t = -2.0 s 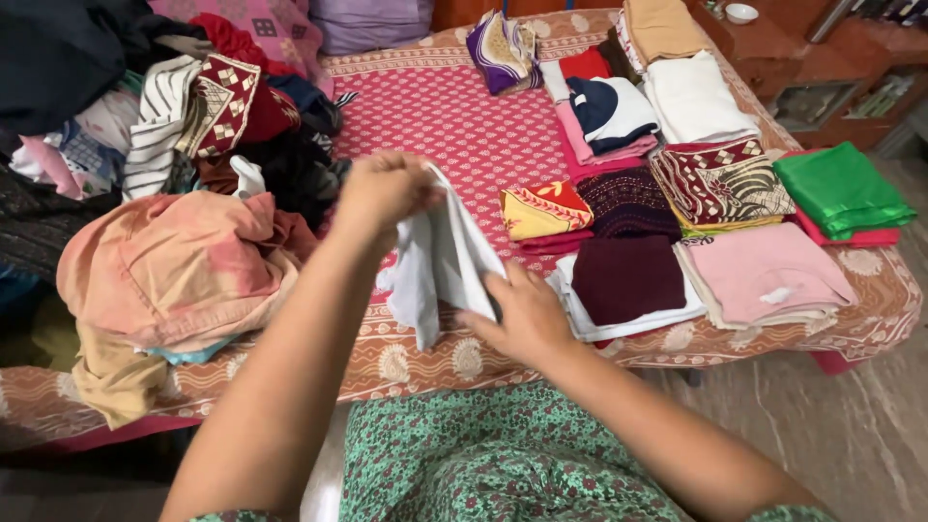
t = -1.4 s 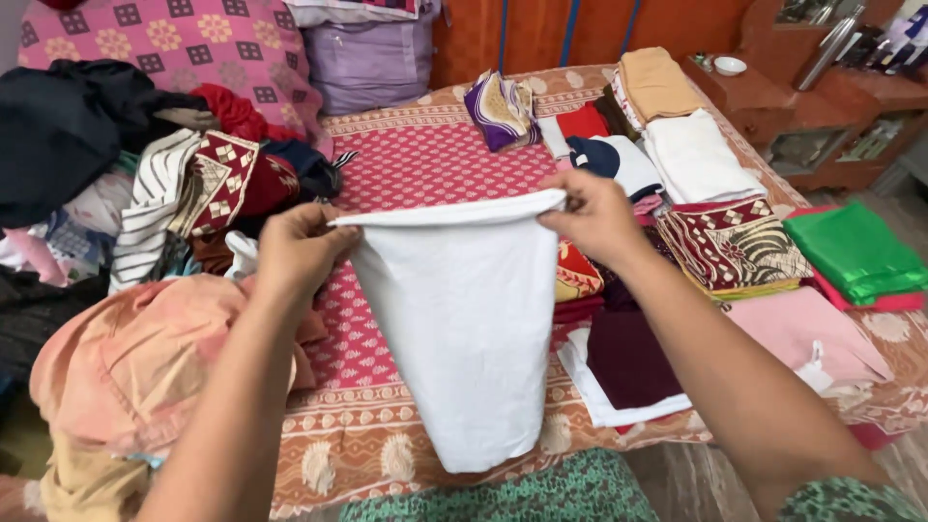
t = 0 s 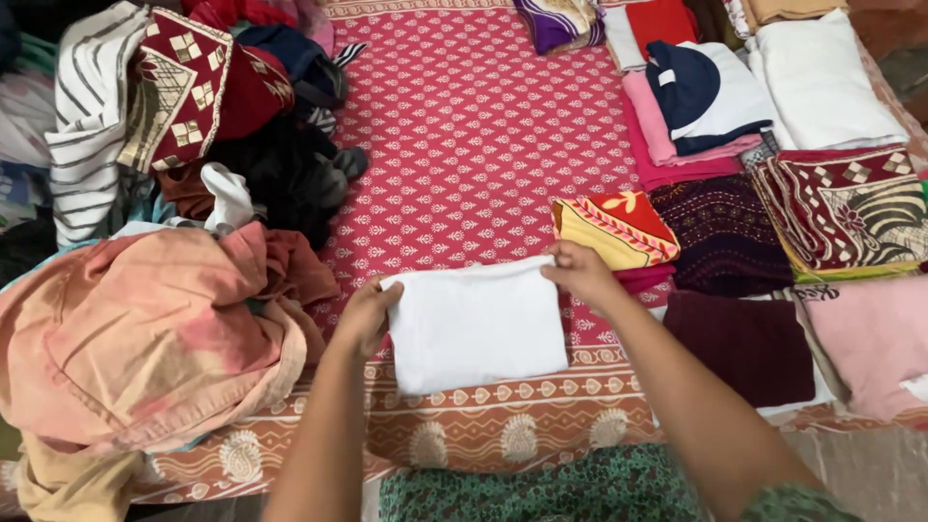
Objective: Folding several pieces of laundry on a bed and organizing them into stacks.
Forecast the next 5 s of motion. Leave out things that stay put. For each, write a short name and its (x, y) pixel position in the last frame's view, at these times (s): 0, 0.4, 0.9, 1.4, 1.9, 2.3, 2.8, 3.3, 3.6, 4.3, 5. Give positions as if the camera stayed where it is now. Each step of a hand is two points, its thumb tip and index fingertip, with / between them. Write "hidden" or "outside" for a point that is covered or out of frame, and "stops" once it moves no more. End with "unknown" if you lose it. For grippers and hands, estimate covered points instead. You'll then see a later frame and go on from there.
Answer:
small white cloth: (476, 326) (470, 329) (475, 328) (470, 316) (508, 314) (510, 337) (486, 338) (488, 336) (495, 340) (853, 386) (694, 328)
folded maroon cloth: (741, 347) (741, 347) (741, 347) (741, 347) (741, 347) (741, 347) (741, 347) (741, 347) (741, 347) (711, 321) (569, 260)
left hand: (403, 291)/(405, 287) (452, 316)/(444, 296) (453, 318)/(423, 291) (430, 332)/(394, 309) (423, 344)/(393, 326) (426, 345)/(398, 334) (432, 350)/(398, 336) (433, 347)/(400, 337) (435, 344)/(403, 335) (727, 382)/(728, 320) (510, 252)/(534, 236)
right hand: (541, 277)/(540, 266) (476, 307)/(469, 283) (495, 304)/(516, 264) (528, 319)/(554, 280) (565, 318)/(562, 263) (531, 342)/(518, 285) (498, 345)/(489, 313) (497, 334)/(521, 290) (512, 334)/(514, 322) (880, 402)/(857, 373) (718, 344)/(700, 326)

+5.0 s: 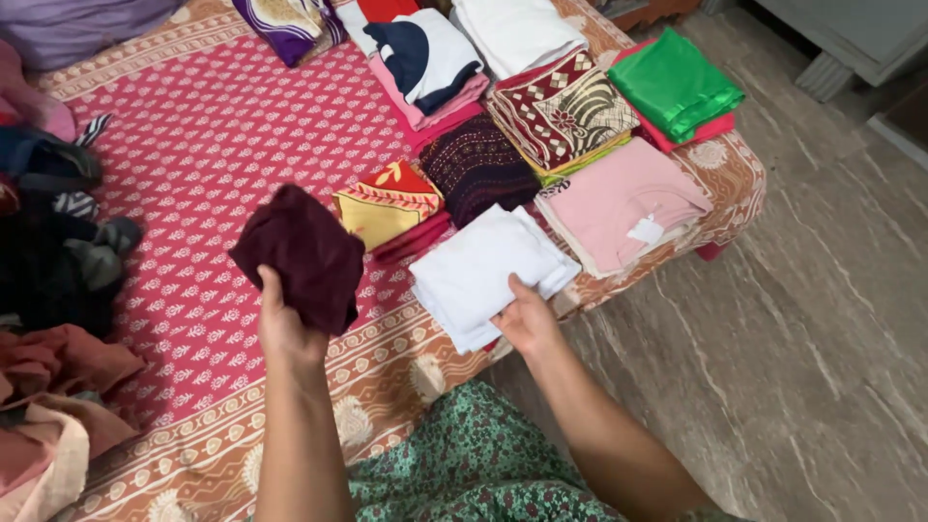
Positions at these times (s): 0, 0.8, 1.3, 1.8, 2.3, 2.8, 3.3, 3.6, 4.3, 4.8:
folded maroon cloth: (302, 257) (503, 274) (498, 302) stops
peach-pink faded garment: (51, 413) (51, 413) (51, 413) outside (90, 435) (156, 388) (242, 348) (344, 340) (265, 412) (282, 446)
left hand: (262, 268)/(298, 242) (553, 305)/(528, 259) (309, 299)/(265, 264) (20, 441)/outside (158, 449)/(97, 442) (77, 349)/(17, 312) outside outside (192, 332)/(192, 314) outside
right hand: (516, 273)/(504, 263) (565, 291)/(545, 287) (523, 277)/(552, 253) (311, 354)/(309, 322) (282, 342)/(270, 322) (246, 404)/(238, 379) (392, 208)/(377, 212) (476, 130)/(476, 140) (321, 271)/(334, 233) (567, 126)/(548, 106)

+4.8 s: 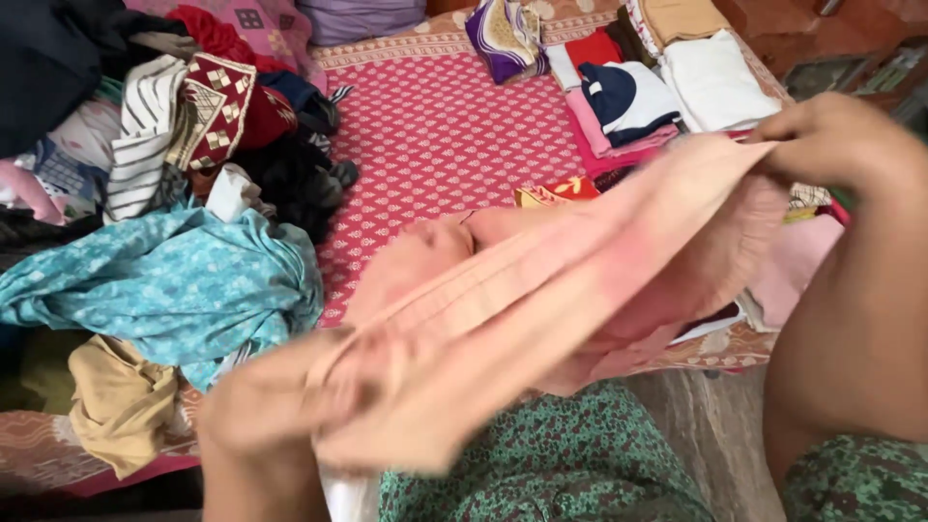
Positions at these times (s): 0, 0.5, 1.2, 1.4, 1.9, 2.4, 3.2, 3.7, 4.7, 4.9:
peach-pink faded garment: (544, 290) (431, 243) (430, 285) (417, 283) (421, 283) (415, 290) (422, 283) (408, 282) (423, 304) (409, 301)
left hand: (347, 309)/(377, 335) (288, 173)/(252, 139) (383, 244)/(384, 262) (302, 180)/(313, 194) (392, 275)/(373, 246) (442, 297)/(440, 288) (356, 161)/(361, 168) (199, 220)/(202, 227) (377, 309)/(368, 285) (341, 259)/(358, 248)
right hand: (768, 153)/(751, 136) (536, 167)/(566, 99) (519, 307)/(513, 271) (537, 292)/(538, 279) (473, 300)/(463, 257) (493, 288)/(472, 273) (476, 310)/(475, 277) (584, 244)/(568, 230) (534, 287)/(538, 279) (513, 304)/(515, 263)

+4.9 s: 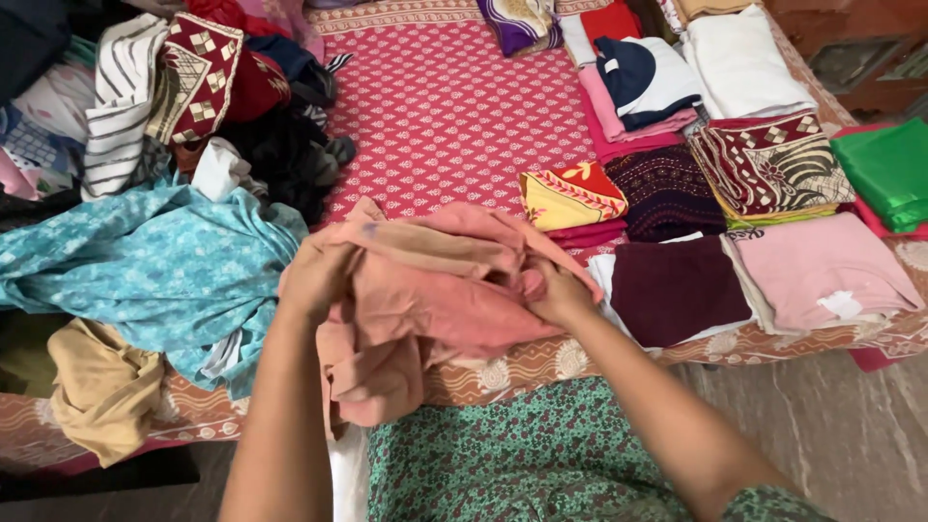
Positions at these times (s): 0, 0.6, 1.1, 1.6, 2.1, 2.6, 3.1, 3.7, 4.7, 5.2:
peach-pink faded garment: (420, 297) (426, 299) (458, 279) (426, 295) (443, 321) (429, 319) (430, 323) (433, 320) (487, 239) (434, 155)
left hand: (350, 251)/(369, 240) (320, 246)/(318, 249) (426, 265)/(407, 233) (192, 276)/(197, 248) (379, 294)/(374, 276) (371, 334)/(354, 312) (293, 331)/(287, 307) (290, 352)/(302, 331) (162, 208)/(144, 171) outside
right hand: (528, 300)/(532, 257) (524, 215)/(507, 223) (560, 185)/(569, 146) (692, 122)/(701, 118) (574, 227)/(580, 229) (519, 329)/(521, 315) (573, 291)/(576, 284) (523, 273)/(532, 273) outside/(919, 89) unknown

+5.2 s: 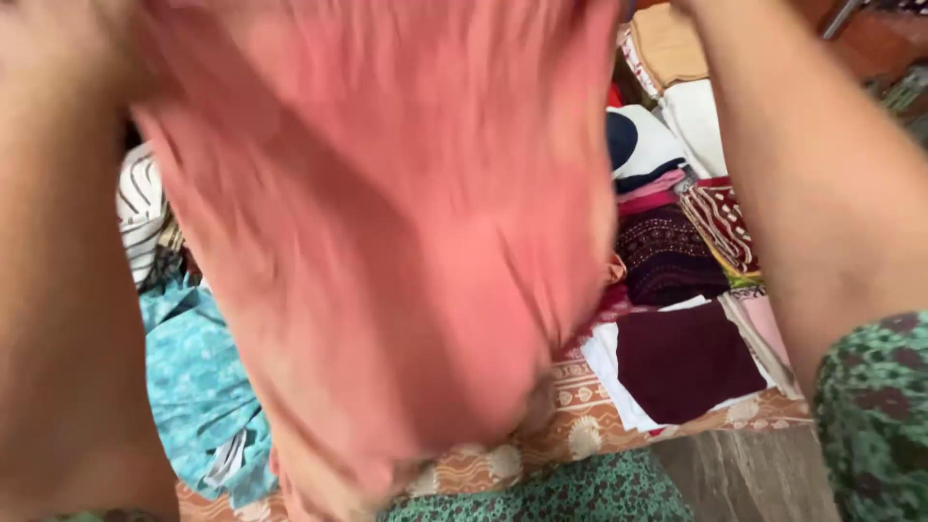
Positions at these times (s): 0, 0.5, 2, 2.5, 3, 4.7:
peach-pink faded garment: (399, 232) (341, 106) (413, 249) (507, 300) (556, 283) (538, 290)
left hand: (141, 43)/(132, 20) (172, 244)/(161, 235) (501, 352)/(487, 328) (424, 334)/(430, 313) (509, 412)/(506, 386) (209, 260)/(242, 259)

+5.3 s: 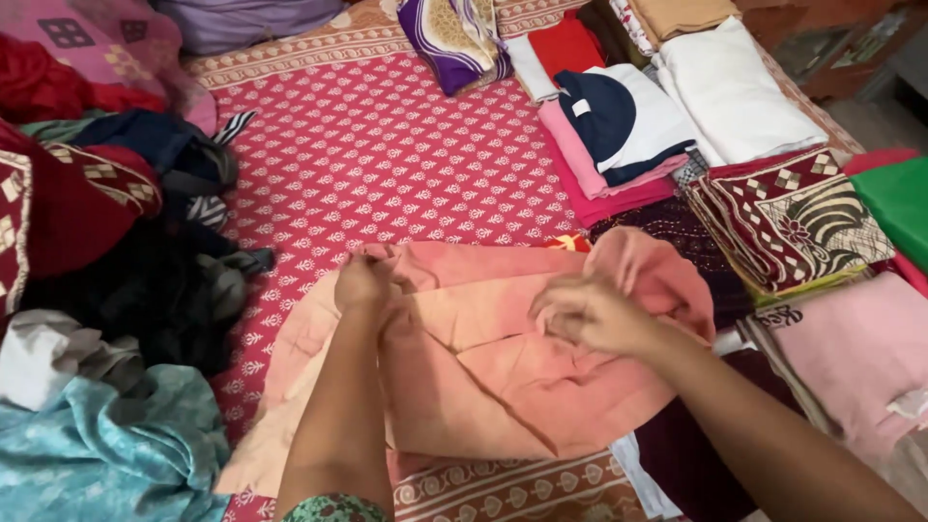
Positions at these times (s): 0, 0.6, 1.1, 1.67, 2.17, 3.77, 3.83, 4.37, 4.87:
peach-pink faded garment: (486, 348) (499, 371) (482, 422) (483, 451) (484, 459) (446, 183) (406, 114) (534, 379) (557, 336)
left hand: (379, 254)/(381, 255) (438, 407)/(440, 400) (429, 479)/(432, 461) outside/(408, 505) outside outside outside outside (182, 407)/(183, 398)
right hand: (552, 317)/(538, 311) (490, 409)/(474, 372) (492, 480)/(494, 456) (467, 476)/(468, 463) (474, 503)/(456, 491) outside outside outside outside

